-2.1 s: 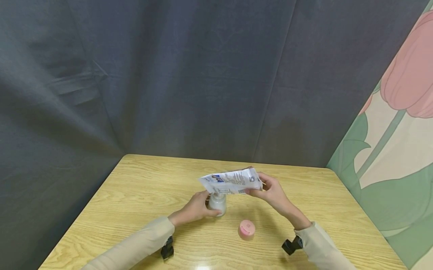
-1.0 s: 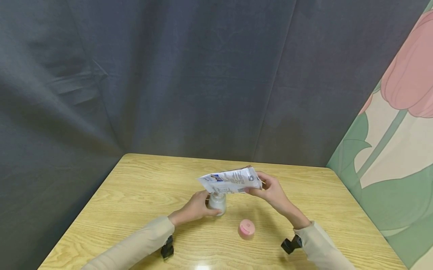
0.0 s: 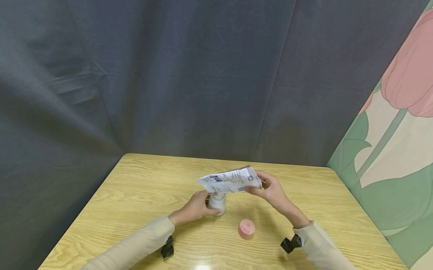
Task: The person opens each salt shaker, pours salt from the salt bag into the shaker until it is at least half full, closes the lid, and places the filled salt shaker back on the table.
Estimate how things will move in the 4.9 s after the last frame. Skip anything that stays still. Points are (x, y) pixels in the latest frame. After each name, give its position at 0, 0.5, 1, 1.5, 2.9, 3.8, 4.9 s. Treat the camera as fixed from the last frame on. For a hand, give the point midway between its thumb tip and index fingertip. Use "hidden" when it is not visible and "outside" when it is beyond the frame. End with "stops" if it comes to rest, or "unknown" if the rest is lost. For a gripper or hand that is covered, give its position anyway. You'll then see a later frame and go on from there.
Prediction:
white printed salt bag: (231, 181) (231, 181) (231, 180) (231, 180) (233, 181) (242, 184) (244, 185)
right hand: (251, 182) (251, 182) (251, 182) (251, 182) (251, 183) (255, 190) (254, 192)

